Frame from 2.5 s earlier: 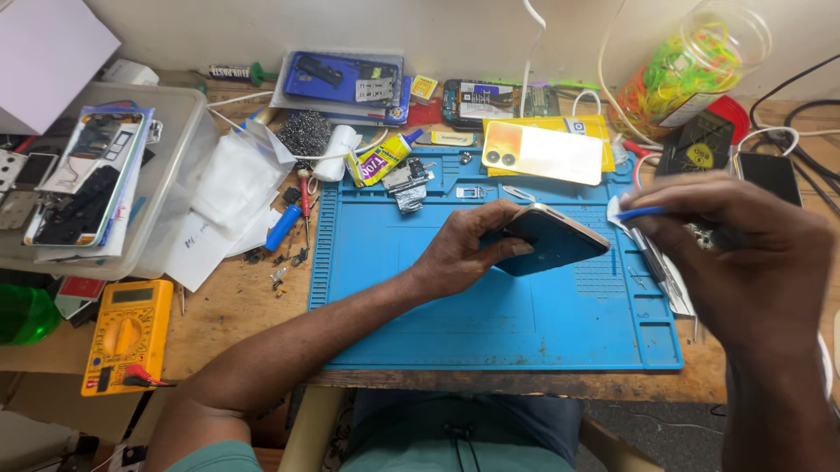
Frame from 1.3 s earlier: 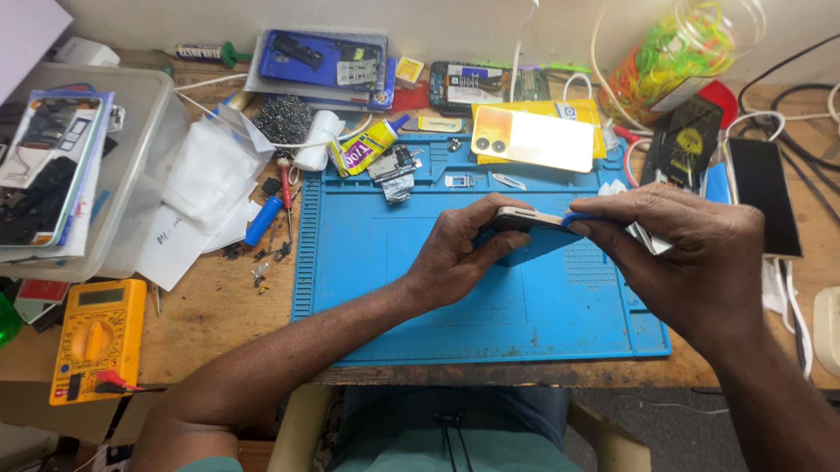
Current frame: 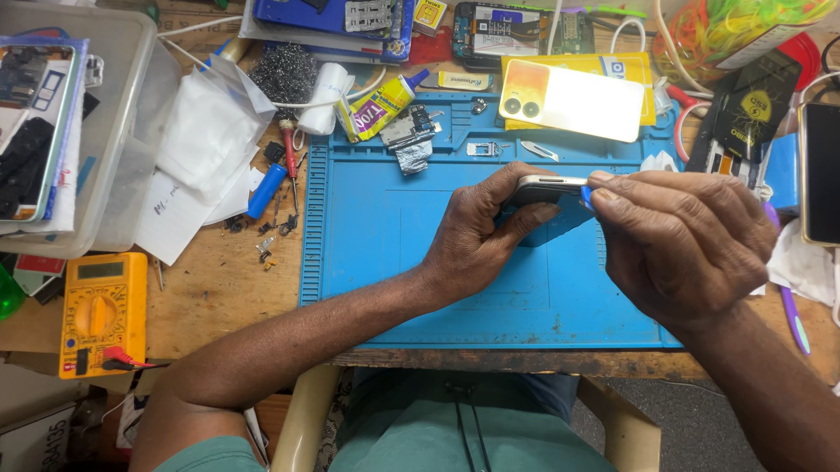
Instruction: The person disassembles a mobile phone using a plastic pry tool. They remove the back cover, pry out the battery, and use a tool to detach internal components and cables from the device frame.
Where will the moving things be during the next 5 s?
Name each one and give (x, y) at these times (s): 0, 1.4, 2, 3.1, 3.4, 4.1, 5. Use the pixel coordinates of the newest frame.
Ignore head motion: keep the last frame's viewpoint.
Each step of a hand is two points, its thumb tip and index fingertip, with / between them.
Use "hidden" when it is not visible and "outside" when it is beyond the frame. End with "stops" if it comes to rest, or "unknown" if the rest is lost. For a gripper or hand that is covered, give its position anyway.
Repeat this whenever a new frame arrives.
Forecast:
smartphone with cracked black screen: (554, 199) (559, 91) (599, 118) (578, 232) (563, 224) (508, 214) (476, 165)
blue plastic pry pick: (585, 194) (578, 63) hidden (613, 222) (608, 218) hidden hidden
left hand: (555, 217)/(561, 189) (581, 97)/(578, 79) (599, 143)/(604, 103) (559, 235)/(557, 223) (528, 236)/(526, 207) (502, 225)/(501, 211) (454, 177)/(451, 163)
right hand: (595, 197)/(600, 209) (591, 52)/(586, 41) (651, 86)/(644, 67) (621, 224)/(625, 214) (621, 223)/(620, 212) (531, 210)/(530, 210) (429, 150)/(422, 150)

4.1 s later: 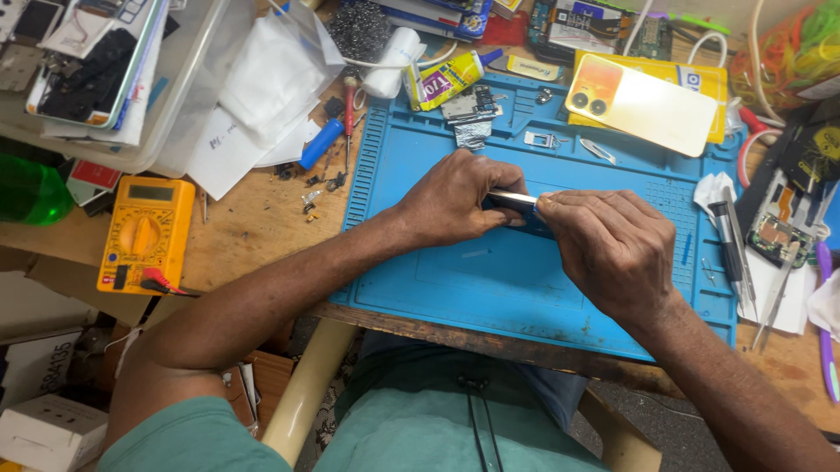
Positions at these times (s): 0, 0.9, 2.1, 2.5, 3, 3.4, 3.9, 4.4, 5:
smartphone with cracked black screen: (522, 212) (499, 156) (541, 175) (546, 114) (541, 118) (541, 115) (537, 119) (538, 118) (590, 105)
metallic phone rim frame: hidden hidden (541, 175) (554, 115) (555, 118) (559, 115) (560, 119) (566, 118) (617, 108)
left hand: (514, 222)/(515, 207) (473, 165)/(473, 150) (522, 107)/(584, 138) (557, 116)/(530, 46) (561, 137)/(521, 55) (556, 117)/(521, 50) (544, 111)/(522, 47) (549, 118)/(526, 46) (612, 142)/(579, 42)
right hand: (548, 211)/(547, 210) (452, 129)/(445, 127) (579, 202)/(588, 122) (557, 196)/(566, 157) (559, 196)/(567, 157) (565, 188)/(572, 144) (563, 164)/(561, 142) (566, 127)/(565, 98) (628, 86)/(629, 57)

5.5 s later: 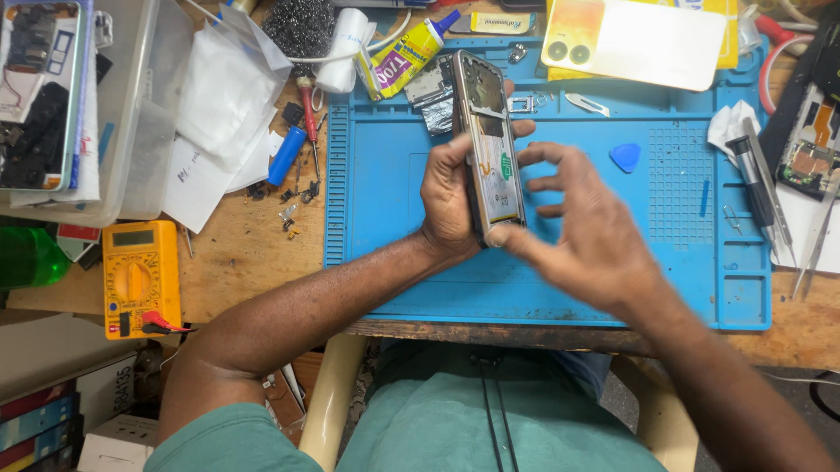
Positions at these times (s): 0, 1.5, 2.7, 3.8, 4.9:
smartphone with cracked black screen: (488, 148) (518, 216) (633, 259) (604, 223) (581, 222)
metallic phone rim frame: (491, 148) (518, 217) (632, 273) (601, 229) (579, 224)
black motherboard cover plate: (483, 89) (487, 173) (571, 234) (544, 200) (523, 197)
white phone battery with green tab: (496, 174) (531, 226) (640, 259) (620, 231) (601, 228)
small scalpel blade: (587, 104) (587, 104) (587, 104) (570, 164) (565, 149)
black precision screwdriver: (755, 187) (755, 187) (808, 180) (802, 176) (802, 176)
left hand: (465, 133)/(507, 92) (454, 124)/(477, 148) (532, 293)/(600, 200) (523, 262)/(567, 165) (508, 253)/(542, 159)
right hand: (490, 230)/(529, 147) (536, 295)/(563, 213) (833, 170)/(837, 160) (618, 156)/(605, 148) (558, 158)/(580, 166)

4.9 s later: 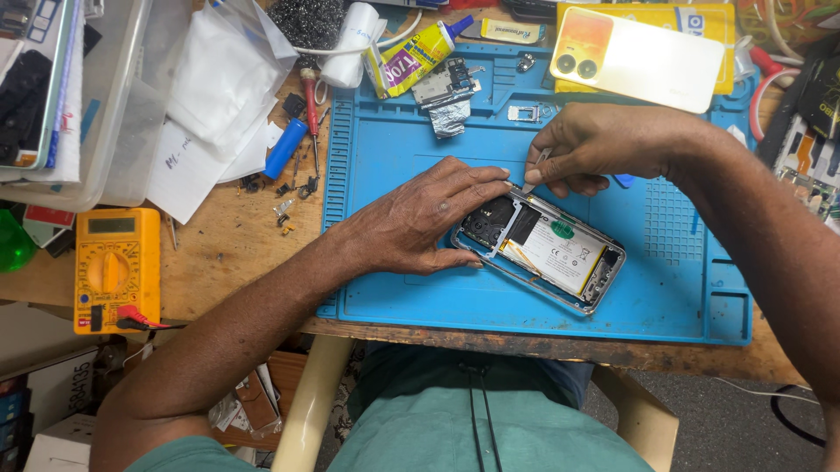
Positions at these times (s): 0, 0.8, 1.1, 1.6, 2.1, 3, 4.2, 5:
smartphone with cracked black screen: (541, 246) (540, 256) (536, 257) (511, 228) (508, 222) (541, 242) stops
metallic phone rim frame: (538, 249) (536, 262) (536, 262) (536, 262) (491, 238) (487, 248) (687, 120) (713, 93)
black motherboard cover plate: (488, 220) (494, 216) (488, 206) (473, 198) (470, 200) (467, 199) (506, 181) (526, 163)
small scalpel blade: (535, 170) (571, 147) (575, 153) stops
left hand: (473, 273)/(507, 187) (488, 228)/(513, 191) (484, 213)/(502, 180) (464, 208)/(481, 175) (467, 203)/(482, 172) (463, 202)/(476, 174) (554, 180)/(563, 143) (542, 187)/(574, 169)
right hand: (523, 185)/(543, 193) (587, 202)/(585, 188) (563, 272)/(553, 259) (517, 263)/(497, 246) (500, 248)/(491, 227) (525, 235)/(531, 194) (800, 91)/(732, 121) (803, 117)/(831, 93)

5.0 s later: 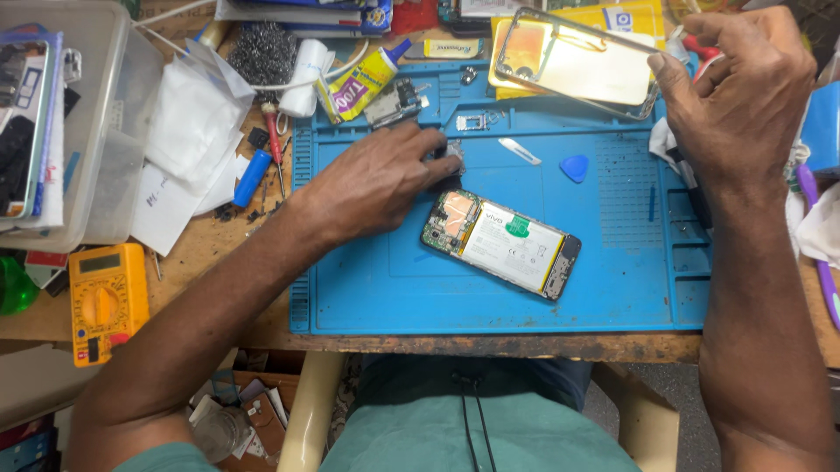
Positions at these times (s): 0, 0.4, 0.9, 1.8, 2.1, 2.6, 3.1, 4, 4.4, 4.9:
smartphone with cracked black screen: (500, 244) (500, 244) (500, 244) (492, 147) (498, 162) (504, 164) (504, 165) (482, 155) (475, 155) (472, 149)
metallic phone rim frame: (580, 63) (582, 55) (559, 54) stops
black motherboard cover plate: (446, 160) (495, 111) (556, 51) stops
white phone battery with green tab: (513, 248) (513, 248) (513, 248) (501, 169) (499, 184) (501, 182) (500, 183) (481, 173) (476, 174) (573, 115)
left hand: (419, 181)/(449, 159) (454, 106)/(458, 100) unknown
right hand: (670, 76)/(692, 46) (680, 56)/(694, 29) (640, 111)/(648, 96) (484, 254)/(517, 184) (515, 161)/(505, 129) (497, 137)/(472, 93) (530, 128)/(518, 92) (477, 173)/(480, 152) (490, 159)/(495, 161) (605, 107)/(602, 99)

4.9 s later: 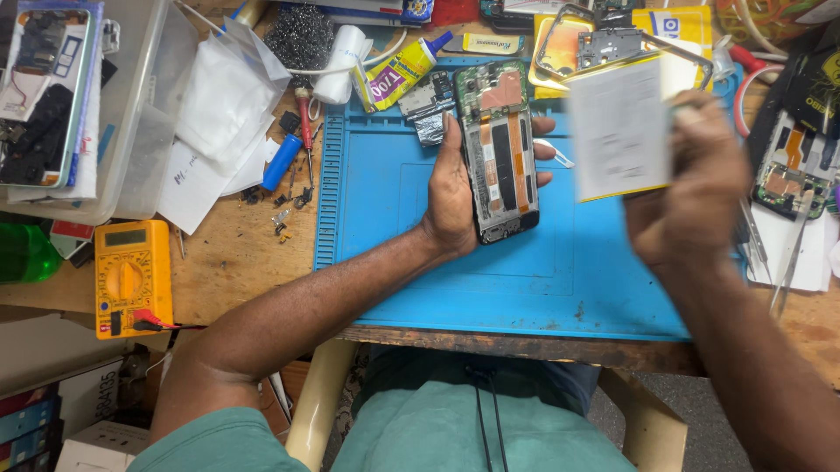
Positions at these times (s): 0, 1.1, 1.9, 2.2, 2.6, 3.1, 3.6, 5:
smartphone with cracked black screen: (497, 152) (490, 193) (473, 230) (464, 221) (464, 221) (464, 224) (488, 204) (520, 211)
blue plastic pry pick: (622, 239) (622, 239) (622, 239) (622, 239) (622, 239) (622, 239) (622, 239) (631, 136)
metallic phone rim frame: (622, 55) (622, 55) (593, 49) (580, 38) (590, 25) outside (590, 39) (651, 37)
black motherboard cover plate: (609, 47) (609, 47) (591, 37) (579, 23) (599, 13) outside (591, 21) (640, 20)
white phone battery with green tab: (619, 128) (626, 222) stops
gold phone back cover: (617, 55) (617, 55) (593, 54) (580, 41) (590, 33) outside (591, 42) (649, 39)
yellow flat packet: (625, 49) (625, 49) (595, 59) (584, 49) (593, 43) (637, 0) (590, 48) (649, 47)
left hand: (446, 119)/(533, 117) (496, 166)/(482, 118) (473, 191)/(475, 148) (461, 181)/(464, 137) (460, 178)/(463, 134) (463, 179)/(467, 139) (473, 164)/(476, 122) (466, 123)/(558, 132)
right hand: (676, 127)/(673, 119) (751, 262)/(766, 237) (614, 124)/(639, 9) (616, 98)/outside (638, 98)/outside (693, 78)/outside (606, 104)/(609, 4) (634, 152)/(633, 133)

